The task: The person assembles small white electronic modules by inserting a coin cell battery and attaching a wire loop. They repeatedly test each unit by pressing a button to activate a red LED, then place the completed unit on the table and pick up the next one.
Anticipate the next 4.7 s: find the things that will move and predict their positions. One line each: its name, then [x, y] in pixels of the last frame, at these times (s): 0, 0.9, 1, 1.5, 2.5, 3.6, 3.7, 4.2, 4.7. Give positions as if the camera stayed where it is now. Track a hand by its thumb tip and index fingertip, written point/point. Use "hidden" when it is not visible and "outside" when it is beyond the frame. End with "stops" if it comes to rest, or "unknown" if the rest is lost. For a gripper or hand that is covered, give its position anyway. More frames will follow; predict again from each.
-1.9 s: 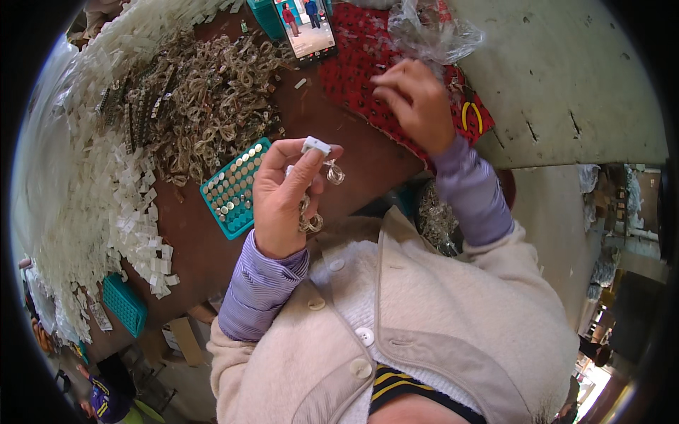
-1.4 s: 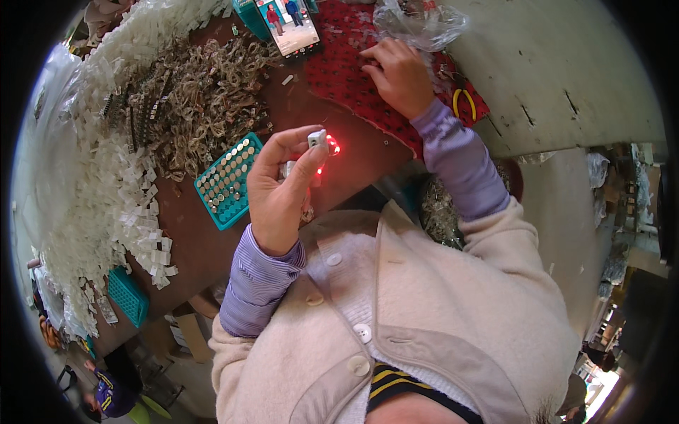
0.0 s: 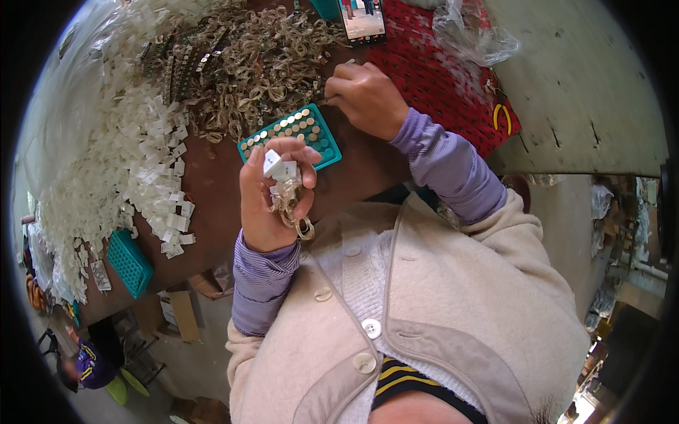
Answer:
bunch of white LED modules with wires: [289, 198] [298, 179] [302, 180] [322, 185] hidden [278, 223] [283, 223] [295, 240] [269, 253]
white LED module: [273, 163] [272, 139] [275, 141] [306, 134] [167, 156] [252, 215] [262, 216] [261, 212] [236, 231]
white hinged plastic case: hidden hidden hidden hidden hidden [275, 185] [276, 187] [288, 184] [246, 192]
LED wire loop with circuit board: hidden [349, 111] [323, 119] [340, 109] [403, 59] [320, 227] [323, 231] [302, 217] [284, 205]
left hand: [253, 144]/[294, 157] [308, 120]/[303, 118] [309, 123]/[305, 121] [340, 124]/[340, 130] [179, 154]/[167, 151] [289, 204]/[266, 191] [288, 203]/[268, 191] [295, 195]/[292, 188] [255, 208]/[251, 194]
right hand: [331, 100]/[333, 93] [329, 126]/[328, 107] [333, 121]/[333, 109] [357, 120]/[360, 123] [405, 66]/[398, 61] [298, 202]/[298, 199] [301, 201]/[299, 198] [322, 191]/[328, 189] [297, 166]/[296, 159]

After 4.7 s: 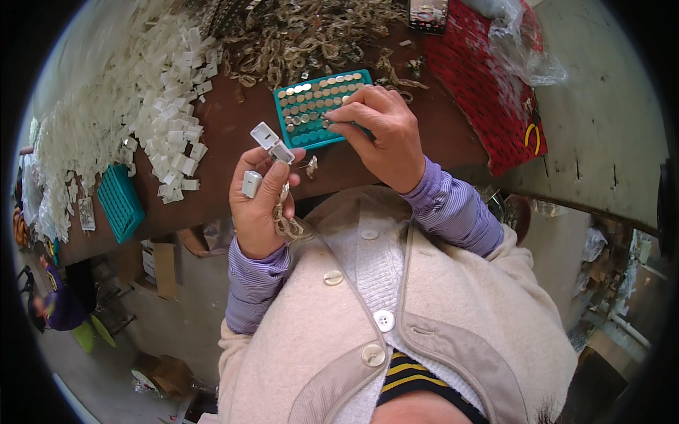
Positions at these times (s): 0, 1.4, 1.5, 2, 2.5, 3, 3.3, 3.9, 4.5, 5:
bunch of white LED modules with wires: [283, 215] [318, 215] [321, 214] [289, 214] [313, 215] [307, 208] [306, 211] [326, 213] [328, 216] [389, 196]
white LED module: [251, 183] [289, 177] [296, 178] [259, 177] [292, 176] [279, 176] [276, 177] [305, 174] [309, 174] [384, 142]
white hinged plastic case: [273, 143] [328, 136] [331, 138] [291, 139] [328, 140] [314, 140] [314, 143] [341, 146] [360, 157] [427, 140]
LED wire loop with circuit board: [311, 166] [341, 175] [344, 174] [301, 183] [338, 187] [323, 186] [321, 185] [346, 192] [365, 188] [409, 178]
coin cell battery: [326, 123] [331, 152] [333, 153] [290, 151] hidden hidden hidden hidden hidden hidden
coin cell battery: hidden hidden hidden [321, 115] [326, 155] [311, 153] [311, 154] [334, 158] [358, 161] hidden
left hand: [279, 162]/[277, 148] [329, 166]/[322, 137] [338, 169]/[329, 140] [289, 157]/[293, 146] [331, 166]/[325, 143] [316, 161]/[315, 145] [309, 162]/[315, 147] [349, 167]/[344, 148] [348, 163]/[356, 148] [421, 143]/[418, 138]
right hand: [336, 128]/[337, 120] [344, 159]/[348, 149] [351, 163]/[351, 149] [335, 122]/[326, 114] [337, 154]/[342, 144] [335, 158]/[325, 153] [341, 142]/[331, 118] [354, 155]/[349, 137] [374, 144]/[382, 138] [426, 154]/[449, 150]

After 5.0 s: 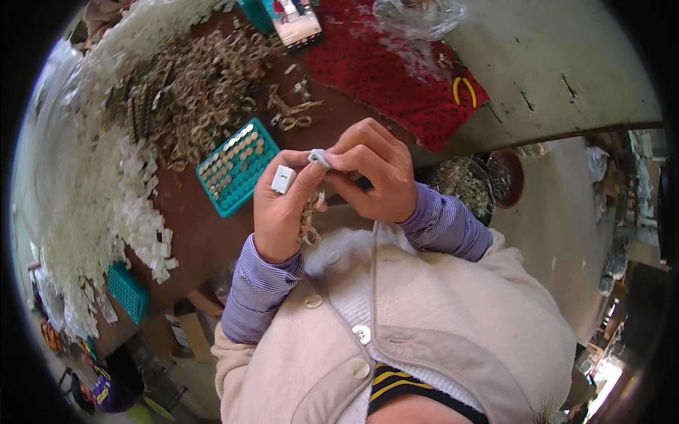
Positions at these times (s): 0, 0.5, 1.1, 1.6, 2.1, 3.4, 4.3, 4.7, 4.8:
bunch of white LED modules with wires: [308, 225] [313, 168] [306, 193] [283, 206] [234, 195] [250, 225] [247, 231] [178, 277] [176, 264]
white LED module: [283, 179] [287, 121] [279, 144] [256, 162] hidden hidden hidden hidden hidden
white hinged plastic case: [319, 159] [322, 100] [318, 123] [290, 141] [240, 168] [229, 189] hidden hidden hidden
LED wire loop with circuit board: [320, 200] [341, 110] [349, 144] [296, 176] hidden hidden hidden hidden hidden
LED wire loop with circuit board: hidden hidden hidden hidden hidden [310, 93] [267, 192] [243, 222] [237, 229]
left hand: [316, 164]/[317, 159] [322, 105]/[320, 95] [309, 125]/[322, 115] [283, 147]/[292, 144] [205, 163]/[253, 151] [240, 172]/[252, 150] [262, 199]/[249, 182] [182, 256]/[167, 252] [177, 251]/[164, 248]
right hand: [325, 172]/[336, 161] [380, 55]/[382, 52] [347, 122]/[352, 110] [301, 145]/[310, 132] [310, 11]/[311, 3] [318, 72]/[311, 78] [275, 193]/[273, 187] [255, 220]/[252, 219] [251, 225]/[248, 224]

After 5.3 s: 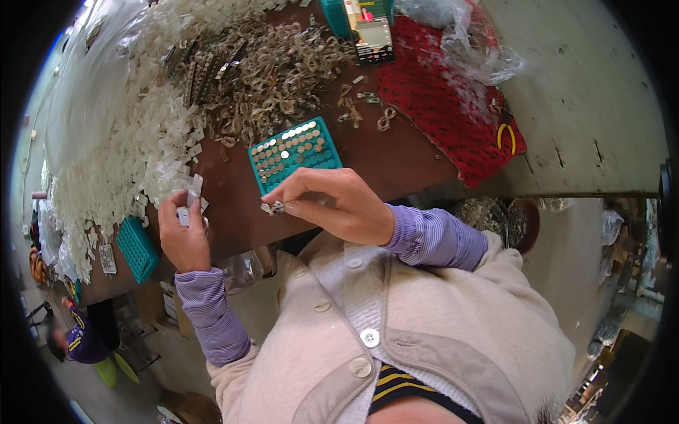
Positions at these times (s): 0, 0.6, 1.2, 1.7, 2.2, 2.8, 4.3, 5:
bunch of white LED modules with wires: [184, 216] [232, 222] [261, 221] [277, 220] [272, 249] [280, 239] [280, 239] [305, 219]
white hinged plastic case: [195, 192] [251, 193] [287, 197] [303, 197] [282, 197] [278, 175] [278, 179] [324, 180]
LED wire loop with circuit board: [273, 207] [266, 197] [300, 213] [344, 240] [308, 206] [305, 208] [298, 210] [321, 225]
coin cell battery: hidden hidden hidden hidden hidden hidden [303, 148] [321, 191]
left hand: [197, 200]/[187, 191] [265, 205]/[247, 197] [295, 218]/[279, 207] [310, 218]/[294, 209] [283, 204]/[289, 197] [281, 192]/[285, 181] [277, 195]/[287, 186] [329, 199]/[326, 188]
right hand: [288, 208]/[293, 204] [281, 200]/[288, 200] [312, 214]/[319, 219] [325, 221]/[326, 217] [318, 205]/[325, 205] [325, 156]/[317, 146] [318, 146]/[314, 140] [335, 191]/[328, 184]

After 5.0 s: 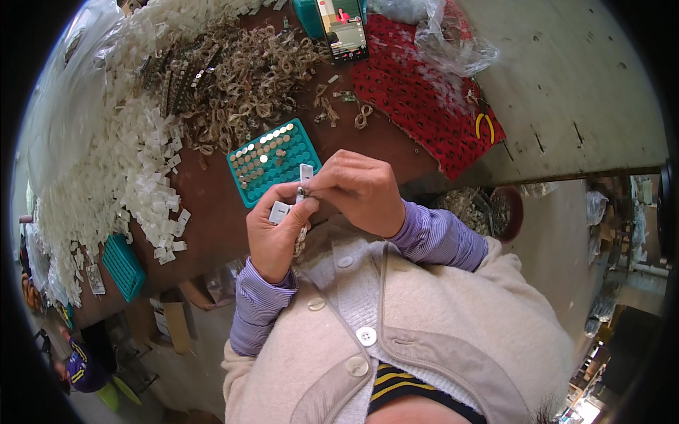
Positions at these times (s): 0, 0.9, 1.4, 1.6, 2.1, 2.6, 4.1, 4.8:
bunch of white LED modules with wires: [289, 223] [310, 221] [315, 188] [314, 191] [324, 216] [310, 223] [256, 221] [236, 240]
white hinged plastic case: [304, 181] [322, 164] [326, 125] [329, 132] [343, 156] [336, 176] hidden hidden
LED wire loop with circuit board: [306, 227] [323, 178] [335, 147] [315, 144] [354, 178] [322, 214] hidden hidden
LED wire loop with circuit board: [363, 116] [363, 116] [363, 116] [363, 116] [363, 116] [363, 116] [303, 182] [285, 197]
left hand: [311, 201]/[308, 190] [320, 171]/[317, 166] [320, 127]/[325, 120] [332, 143]/[328, 119] [338, 160]/[348, 150] [336, 185]/[335, 176] [283, 195]/[276, 183] [186, 227]/[178, 219]
right hand: [316, 192]/[309, 185] [334, 179]/[350, 174] [409, 74]/[411, 72] [402, 75]/[404, 75] [371, 153]/[375, 153] [344, 184]/[354, 177] [321, 185]/[326, 174] [288, 198]/[285, 196]

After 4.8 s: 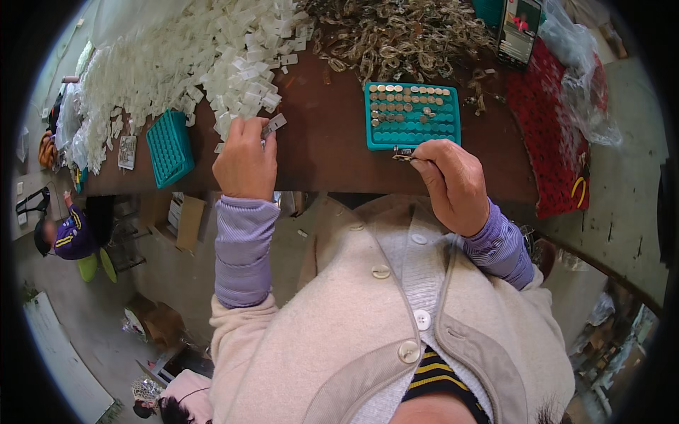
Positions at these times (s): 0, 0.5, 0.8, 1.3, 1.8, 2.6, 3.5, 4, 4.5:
bunch of white LED modules with wires: [352, 177] [328, 184] [340, 160] [342, 161] [377, 180] [362, 203] [389, 201] [372, 201] [371, 194]
white hinged plastic case: hidden [361, 123] [367, 122] [382, 143] [417, 150] [380, 136] [418, 133] [402, 136] [402, 138]
LED wire loop with circuit board: [404, 155] [405, 169] [388, 167] [414, 209] [407, 196] [398, 176] [418, 174] [406, 187] [403, 179]
white hinged plastic case: [274, 125] [289, 125] [300, 124] stops
coin cell battery: hidden hidden hidden hidden hidden hidden [424, 149] [397, 148] [396, 150]
left hand: [271, 133]/[265, 121] [344, 128]/[341, 113] [374, 143]/[358, 122] [384, 167]/[371, 148] [414, 173]/[406, 165] [374, 154]/[382, 146] [416, 162]/[411, 132] [397, 160]/[398, 144] [400, 163]/[398, 147]
right hand: [419, 161]/[420, 157] [416, 133]/[410, 130] [396, 141]/[396, 141] [408, 167]/[412, 171] [436, 177]/[441, 174] [426, 148]/[430, 136] [436, 155]/[443, 150] [433, 153]/[430, 140] [418, 155]/[427, 147]

